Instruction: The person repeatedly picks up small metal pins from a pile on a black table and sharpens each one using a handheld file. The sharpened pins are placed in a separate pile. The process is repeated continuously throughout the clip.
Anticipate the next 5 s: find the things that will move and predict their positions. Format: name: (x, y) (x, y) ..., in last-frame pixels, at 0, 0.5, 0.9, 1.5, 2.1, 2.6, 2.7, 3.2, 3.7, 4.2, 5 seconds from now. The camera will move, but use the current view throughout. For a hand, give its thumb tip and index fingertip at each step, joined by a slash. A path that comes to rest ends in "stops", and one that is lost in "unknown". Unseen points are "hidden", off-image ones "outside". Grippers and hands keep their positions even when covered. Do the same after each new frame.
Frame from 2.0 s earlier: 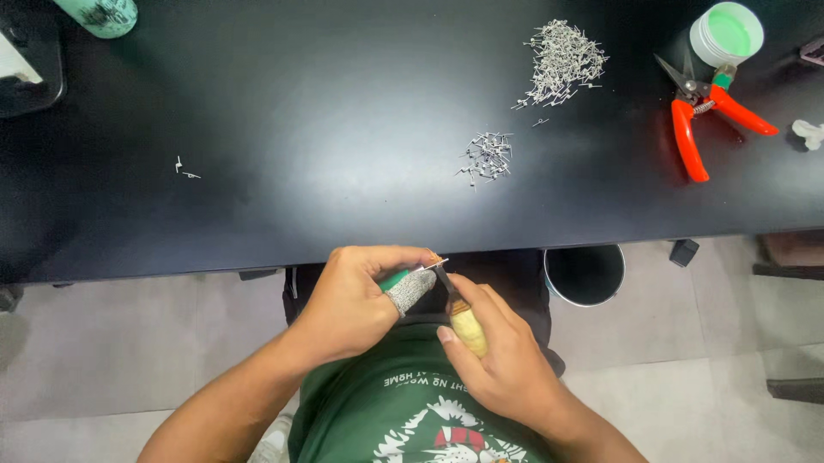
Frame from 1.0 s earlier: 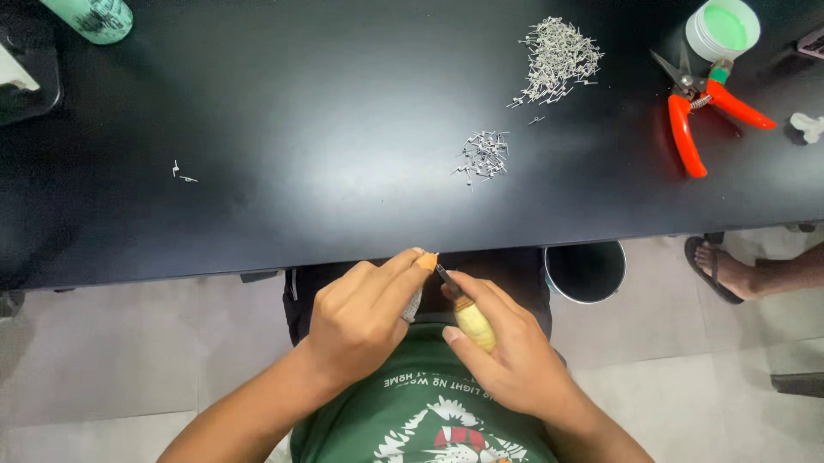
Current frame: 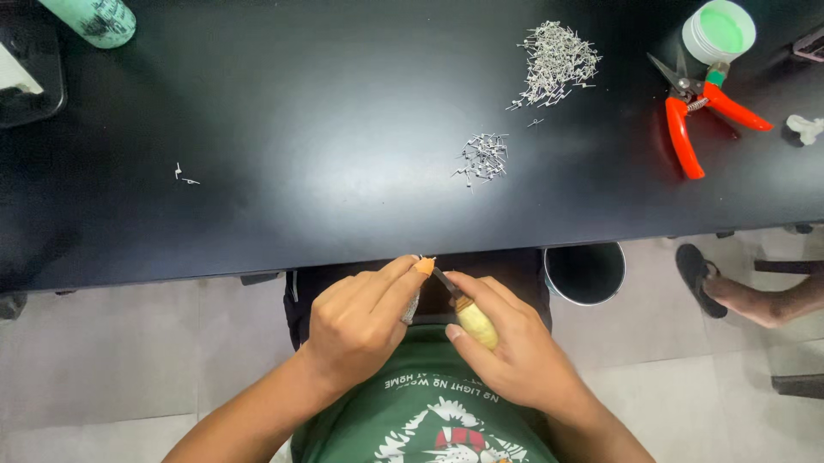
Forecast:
hand file with pale yellow handle: (467, 311) (466, 318) (458, 314) (484, 347) (480, 350) (474, 351) (478, 349) (483, 328) (483, 329) (508, 278) (475, 178)
small metal pin: (430, 257) hidden hidden hidden hidden hidden hidden hidden hidden hidden (218, 161)
left hand: (378, 287)/(423, 268) (418, 274)/(423, 277) (413, 288)/(411, 275) (398, 382)/(388, 390) (395, 378)/(392, 378) (403, 367)/(400, 371) (402, 368)/(404, 369) (404, 363)/(394, 373) (396, 387)/(396, 380) (382, 299)/(395, 294) (189, 180)/(165, 157)
right hand: (452, 327)/(446, 276) (455, 331)/(444, 281) (466, 318)/(446, 273) (492, 345)/(452, 343) (485, 369)/(448, 346) (474, 354)/(453, 340) (483, 365)/(455, 338) (490, 345)/(458, 321) (489, 356)/(460, 327) (500, 291)/(477, 273) (484, 192)/(475, 180)

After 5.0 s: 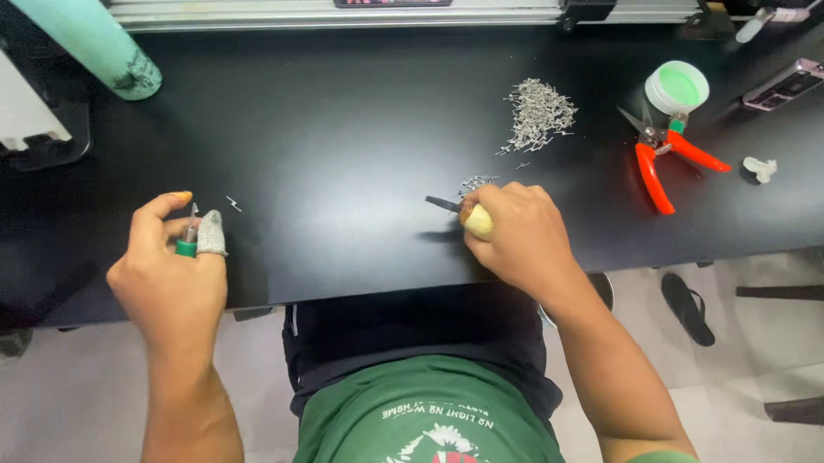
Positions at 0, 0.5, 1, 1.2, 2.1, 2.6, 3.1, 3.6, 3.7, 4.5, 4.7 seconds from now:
hand file with pale yellow handle: (469, 216) (525, 204) (526, 289) (529, 296) (524, 313) (476, 334) (468, 338) stops
green-handled pin holder: (188, 243) (321, 294) (443, 334) (443, 330) (438, 337) (399, 314) (399, 315) (403, 314) (402, 314) (393, 321) (393, 320)
small metal pin: hidden hidden (467, 307) (465, 307) (468, 325) (437, 285) (436, 291) (439, 288) (442, 282) (431, 293) (432, 285)
left hand: (205, 220)/(186, 200) (346, 282)/(348, 258) (434, 339)/(467, 316) (424, 349)/(464, 315) (439, 344)/(466, 319) (434, 310)/(440, 286) (422, 319)/(439, 287) (414, 315)/(438, 286) (400, 307)/(436, 284) (423, 308)/(431, 290) (384, 314)/(424, 286)
right hand: (477, 228)/(469, 218) (481, 206)/(506, 200) (478, 301)/(498, 285) (480, 307)/(498, 290) (478, 323)/(497, 306) (462, 350)/(462, 297) (450, 352)/(450, 305) (453, 346)/(454, 301) (454, 346)/(456, 298) (452, 349)/(447, 304) (448, 349)/(446, 300)

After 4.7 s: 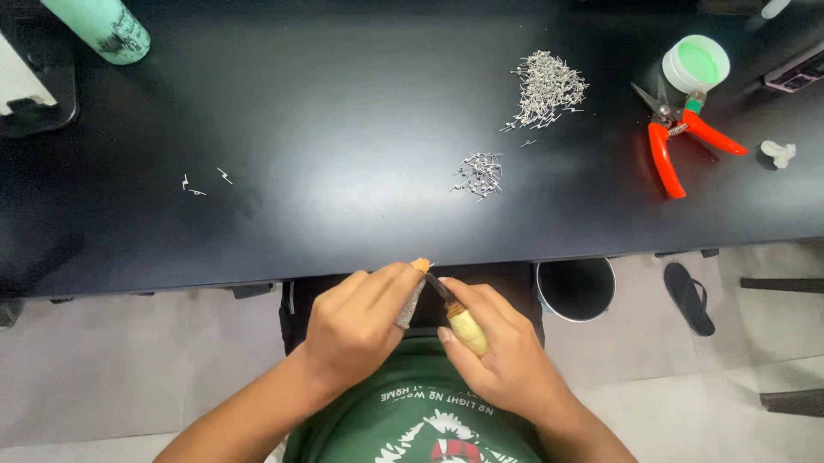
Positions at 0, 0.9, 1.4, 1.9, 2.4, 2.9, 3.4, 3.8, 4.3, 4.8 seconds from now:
hand file with pale yellow handle: (460, 318) (463, 320) (469, 319) (462, 324) (461, 315) (487, 341) (484, 351) (481, 353) (575, 221) (564, 133)
green-handled pin holder: (387, 301) (390, 297) (397, 308) (404, 319) hidden hidden hidden hidden (256, 238) (193, 208)
left hand: (377, 294)/(420, 266) (394, 312)/(432, 272) (386, 292)/(425, 272) (415, 282)/(421, 287) (400, 305)/(407, 282) (403, 368)/(392, 383) (407, 369)/(393, 383) (407, 371)/(399, 383) (273, 210)/(263, 186) (209, 194)/(193, 153)
right hand: (444, 332)/(444, 282) (448, 334)/(448, 287) (452, 333)/(447, 284) (454, 335)/(441, 291) (466, 321)/(447, 280) (491, 351)/(459, 341) (481, 362)/(453, 347) (486, 355)/(461, 343) (528, 230)/(572, 166) (548, 152)/(552, 133)

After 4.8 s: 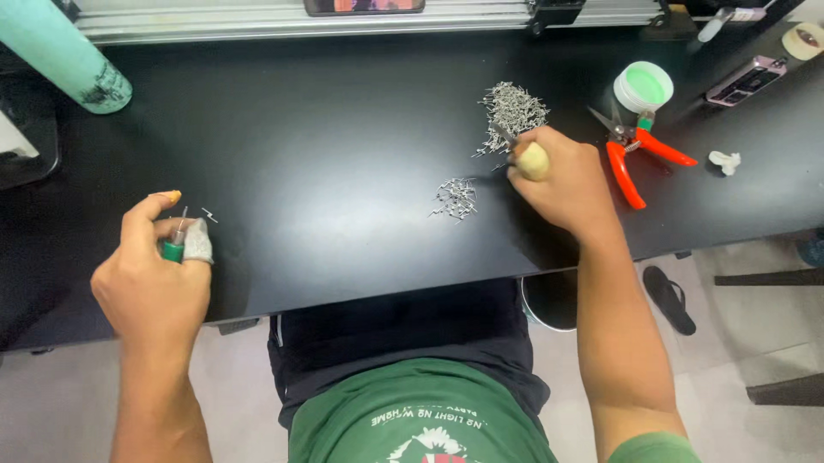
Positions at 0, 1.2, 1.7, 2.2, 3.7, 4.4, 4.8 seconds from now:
hand file with pale yellow handle: (527, 154) (500, 289) (459, 328) (448, 335) (445, 335) stops
green-handled pin holder: (174, 248) (413, 334) (376, 312) stops
small metal pin: hidden (444, 306) (415, 286) (416, 287) (410, 282) (412, 285) (414, 294)
left hand: (189, 233)/(173, 195) (405, 337)/(439, 306) (413, 306)/(419, 286) (409, 313)/(418, 288) (368, 323)/(411, 286) (370, 321)/(413, 290) (385, 320)/(416, 301)
right hand: (514, 173)/(515, 155) (451, 308)/(466, 287) (440, 345)/(440, 284) (433, 350)/(431, 302) (432, 351)/(429, 302) (428, 360)/(428, 312) (430, 357)/(429, 307)

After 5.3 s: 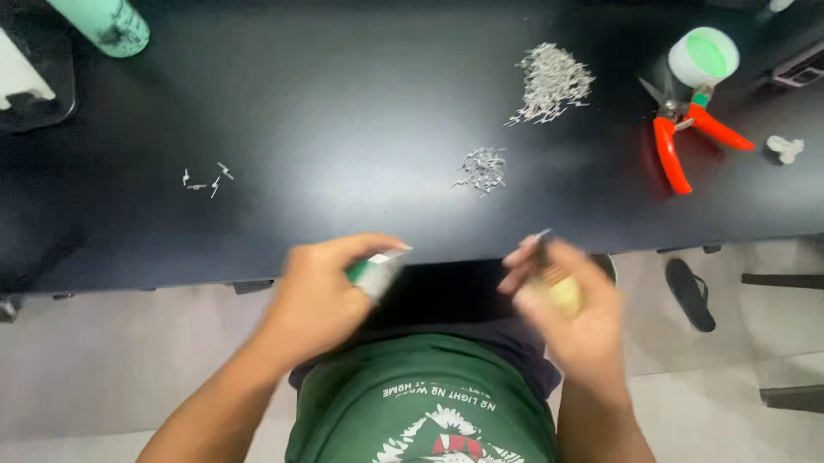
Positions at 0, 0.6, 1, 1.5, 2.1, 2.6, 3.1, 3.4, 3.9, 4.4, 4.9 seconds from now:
hand file with pale yellow handle: (556, 282) (500, 193) (568, 182) (536, 257) (478, 299) (471, 311) stops
green-handled pin holder: (362, 269) (204, 230) (399, 264) (398, 268) (397, 274) (400, 285) (398, 286) (396, 287) (393, 289) (396, 288) (397, 281)
small metal pin: (400, 251) (290, 216) (215, 192) stops
small metal pin: hidden hidden hidden (477, 257) (433, 246) (437, 258) (445, 249) (437, 260) stops
left hand: (387, 267)/(405, 252) (232, 216)/(229, 178) (423, 256)/(436, 235) (450, 278)/(467, 268) (428, 274)/(440, 247) (420, 289)/(443, 255) (409, 267)/(435, 246) (406, 283)/(432, 260) (425, 277)/(433, 258) (405, 285)/(435, 257) (391, 297)/(434, 255)
right hand: (521, 297)/(548, 248) (493, 196)/(494, 189) (506, 178)/(531, 164) (481, 266)/(502, 244) (458, 313)/(464, 260) (453, 323)/(455, 275) stops

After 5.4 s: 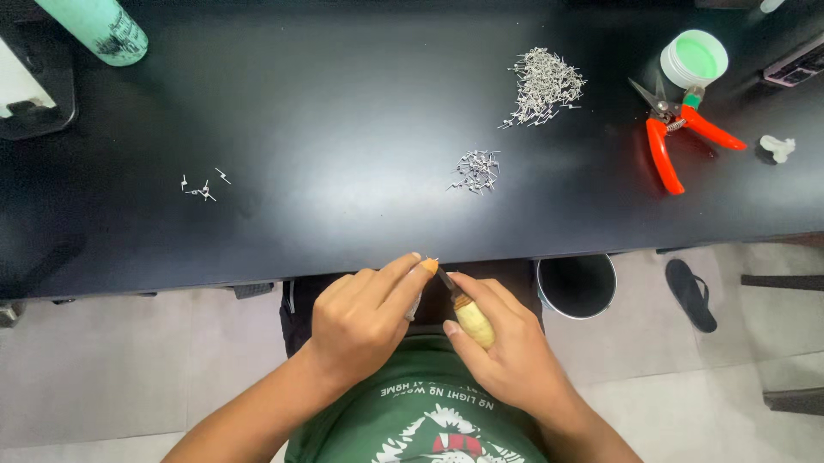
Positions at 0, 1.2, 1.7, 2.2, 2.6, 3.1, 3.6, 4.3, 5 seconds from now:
small metal pin: (435, 260) (420, 274) (423, 268) (426, 270) (422, 266) (421, 266) (432, 270) (422, 270) hidden
left hand: (398, 278)/(427, 265) (373, 294)/(417, 282) (412, 294)/(426, 268) (403, 297)/(424, 273) (394, 297)/(425, 274) (391, 301)/(421, 267) (398, 291)/(423, 277) (383, 291)/(415, 274) (412, 286)/(411, 278)
right hand: (450, 322)/(451, 276) (450, 330)/(448, 285) (441, 335)/(440, 285) (444, 335)/(444, 287) (442, 336)/(441, 287) (448, 334)/(445, 285) (448, 331)/(444, 283) (446, 331)/(441, 285) (449, 331)/(436, 287)

